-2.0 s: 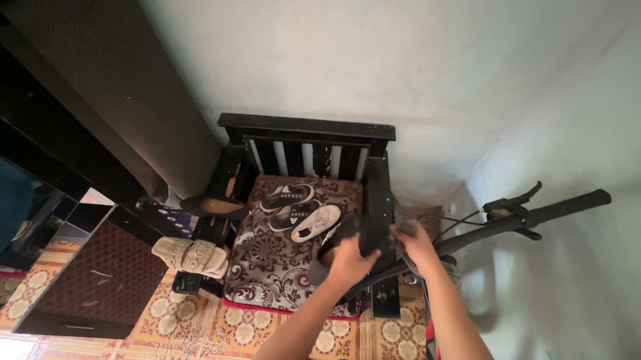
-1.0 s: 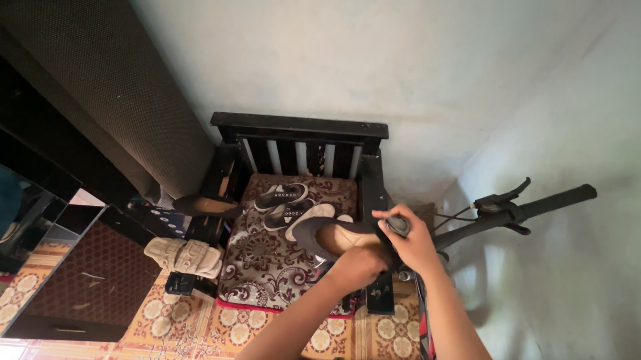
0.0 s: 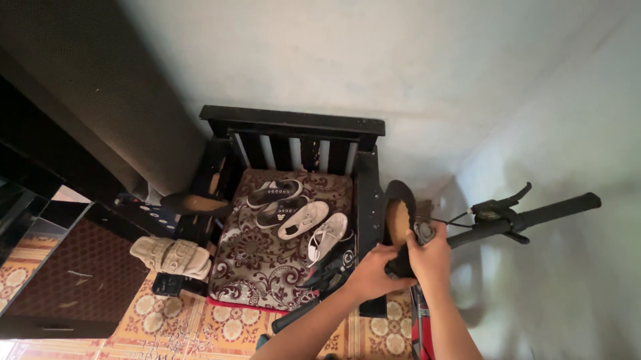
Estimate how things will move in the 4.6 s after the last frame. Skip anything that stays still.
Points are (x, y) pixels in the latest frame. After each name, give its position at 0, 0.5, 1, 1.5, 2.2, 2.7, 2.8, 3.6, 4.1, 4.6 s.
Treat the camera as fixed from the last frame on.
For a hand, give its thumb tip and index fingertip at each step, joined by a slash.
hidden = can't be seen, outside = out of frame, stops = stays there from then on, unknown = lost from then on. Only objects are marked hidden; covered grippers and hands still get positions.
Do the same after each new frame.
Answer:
black flat shoe with tan insole: (399, 224) (404, 225) (396, 237) (388, 229) (378, 236) (375, 236) (373, 236) (359, 245) (373, 252) (393, 267)
small gray cloth: (424, 232) (422, 232) (431, 254) (390, 270) (404, 244) (422, 239) (411, 247) (386, 261) (403, 232) (400, 249)
left hand: (413, 286)/(402, 259) (405, 282)/(404, 265) (404, 284)/(402, 264) (393, 280)/(394, 269) (390, 282)/(386, 267) (385, 274)/(387, 260) (384, 275)/(385, 259) (369, 274)/(372, 257) (367, 288)/(373, 275) (374, 301)/(383, 285)
right hand: (408, 231)/(429, 224) (408, 228)/(429, 227) (416, 244)/(426, 236) (382, 262)/(380, 240) (393, 241)/(397, 223) (410, 233)/(413, 222) (399, 242)/(404, 228) (379, 260)/(380, 239) (391, 229)/(396, 221) (385, 245)/(394, 237)

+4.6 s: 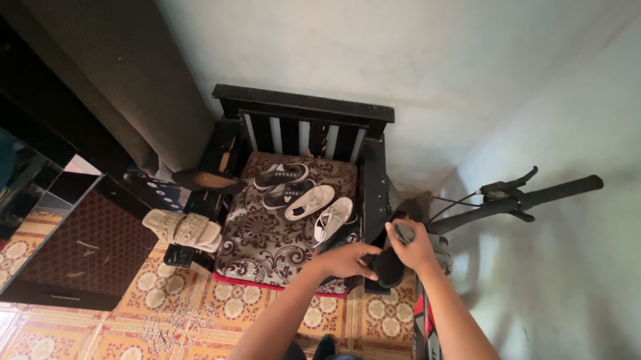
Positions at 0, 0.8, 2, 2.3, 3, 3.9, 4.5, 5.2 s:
black flat shoe with tan insole: (396, 250) (390, 236) (375, 233) (376, 232) (372, 202) (392, 221) (398, 236) (415, 238)
small gray cloth: (404, 233) (401, 244) (395, 222) (407, 201) (392, 232) (396, 198) (393, 220) (405, 241)
left hand: (376, 281)/(385, 267) (374, 237)/(367, 241) (355, 239)/(350, 246) (354, 230)/(348, 235) (355, 208)/(344, 210) (372, 232)/(360, 217) (383, 264)/(374, 225) (386, 268)/(375, 229)
right hand: (389, 228)/(398, 222) (386, 229)/(396, 227) (399, 230)/(398, 210) (403, 205)/(408, 189) (378, 218)/(386, 214) (393, 204)/(394, 194) (389, 218)/(386, 203) (412, 244)/(400, 216)

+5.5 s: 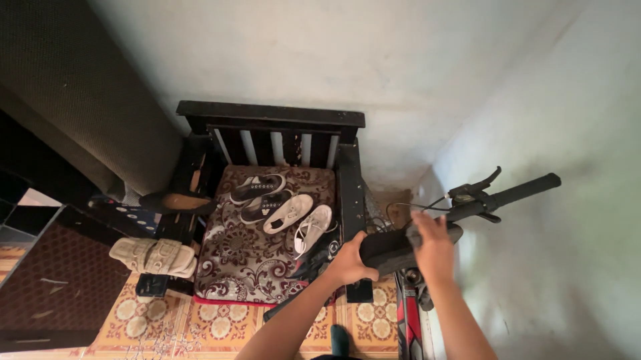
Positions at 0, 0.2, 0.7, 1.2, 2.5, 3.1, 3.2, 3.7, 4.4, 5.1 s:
black flat shoe with tan insole: (403, 246) (408, 245) (423, 220) (420, 218) (399, 237) (397, 230) (400, 231) (405, 243) (407, 234) (387, 238)
small gray cloth: (414, 235) (460, 219) (403, 244) (392, 248) (414, 231) hidden hidden hidden (497, 231) (477, 224)
left hand: (377, 276)/(369, 239) (380, 277)/(375, 242) (389, 261)/(383, 226) (386, 272)/(381, 239) (383, 269)/(377, 238) (373, 266)/(369, 233) (373, 265)/(370, 233) (373, 267)/(371, 239) (360, 268)/(363, 248) (347, 259)/(351, 251)
right hand: (417, 240)/(413, 214) (460, 226)/(462, 204) (394, 231)/(392, 219) (377, 231)/(373, 224) (406, 227)/(425, 215) (376, 247)/(379, 243) (386, 246)/(388, 241) (439, 229)/(441, 227) (495, 218)/(499, 225) (400, 234)/(405, 233)

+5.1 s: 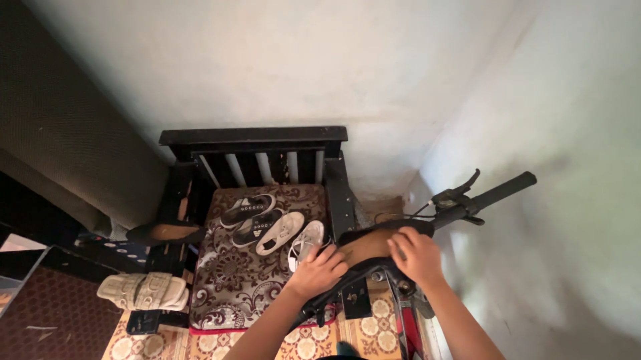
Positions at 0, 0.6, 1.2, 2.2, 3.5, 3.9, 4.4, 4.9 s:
black flat shoe with tan insole: (376, 247) (380, 245) (381, 241) (378, 234) (366, 238) (367, 235) (364, 236) (335, 247)
small gray cloth: (463, 226) (446, 221) (442, 219) (372, 261) (370, 236) (367, 260) (350, 294) (368, 264)
left hand: (338, 272)/(341, 264) (354, 277)/(347, 250) (366, 271)/(348, 241) (368, 270)/(351, 244) (359, 286)/(359, 268) (360, 285)/(357, 274) (358, 303)/(363, 270) (356, 296)/(356, 254)
right hand: (388, 243)/(393, 242) (440, 207)/(448, 211) (432, 205)/(445, 214) (367, 260)/(370, 255) (371, 234)/(372, 234) (361, 249)/(363, 250) (340, 306)/(345, 290) (357, 267)/(363, 260)

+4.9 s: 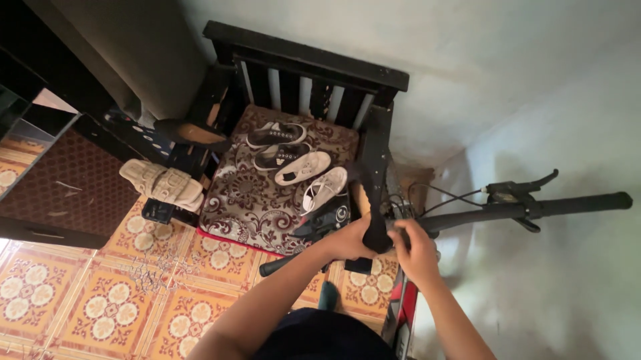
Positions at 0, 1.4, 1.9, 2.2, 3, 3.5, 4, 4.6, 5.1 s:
black flat shoe with tan insole: (368, 207) (372, 204) (375, 196) (375, 196) (373, 212) (374, 214) (369, 218) (395, 215) (386, 204)
small gray cloth: (400, 235) (389, 195) (384, 224) (385, 236) (382, 213) (410, 175) hidden hidden (414, 201)
left hand: (376, 260)/(385, 220) (360, 264)/(371, 247) (365, 258)/(373, 244) (368, 254)/(373, 243) (346, 266)/(353, 259) (337, 270)/(347, 259) (322, 248)/(339, 210) (377, 238)/(380, 203) (367, 242)/(366, 228)
right hand: (387, 234)/(396, 229) (387, 190)/(393, 189) (378, 220)/(382, 215) (379, 232)/(383, 227) (381, 208)/(385, 204) (408, 175)/(415, 173) (396, 178)/(403, 176) (418, 177)/(427, 175) (401, 198)/(406, 186)

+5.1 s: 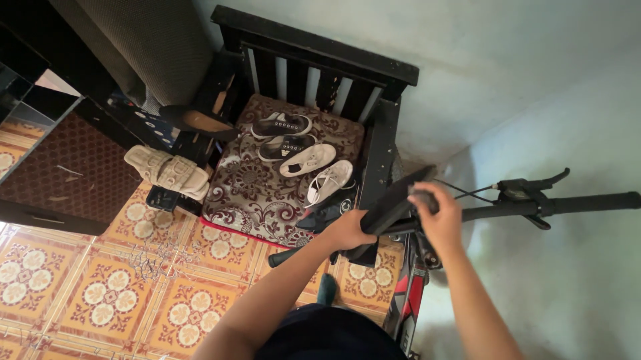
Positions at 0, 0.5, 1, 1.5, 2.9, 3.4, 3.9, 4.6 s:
black flat shoe with tan insole: (395, 202) (393, 201) (388, 199) (385, 200) stops
small gray cloth: (425, 200) (408, 206) (370, 232) (388, 215) (377, 231) (377, 217) (398, 187) (415, 178)
right hand: (411, 196)/(417, 185) (402, 201)/(409, 195) (376, 235)/(372, 222) (386, 213)/(387, 205) (375, 233)/(375, 220) (375, 216)/(378, 212) (397, 182)/(404, 181) (408, 170)/(414, 172)

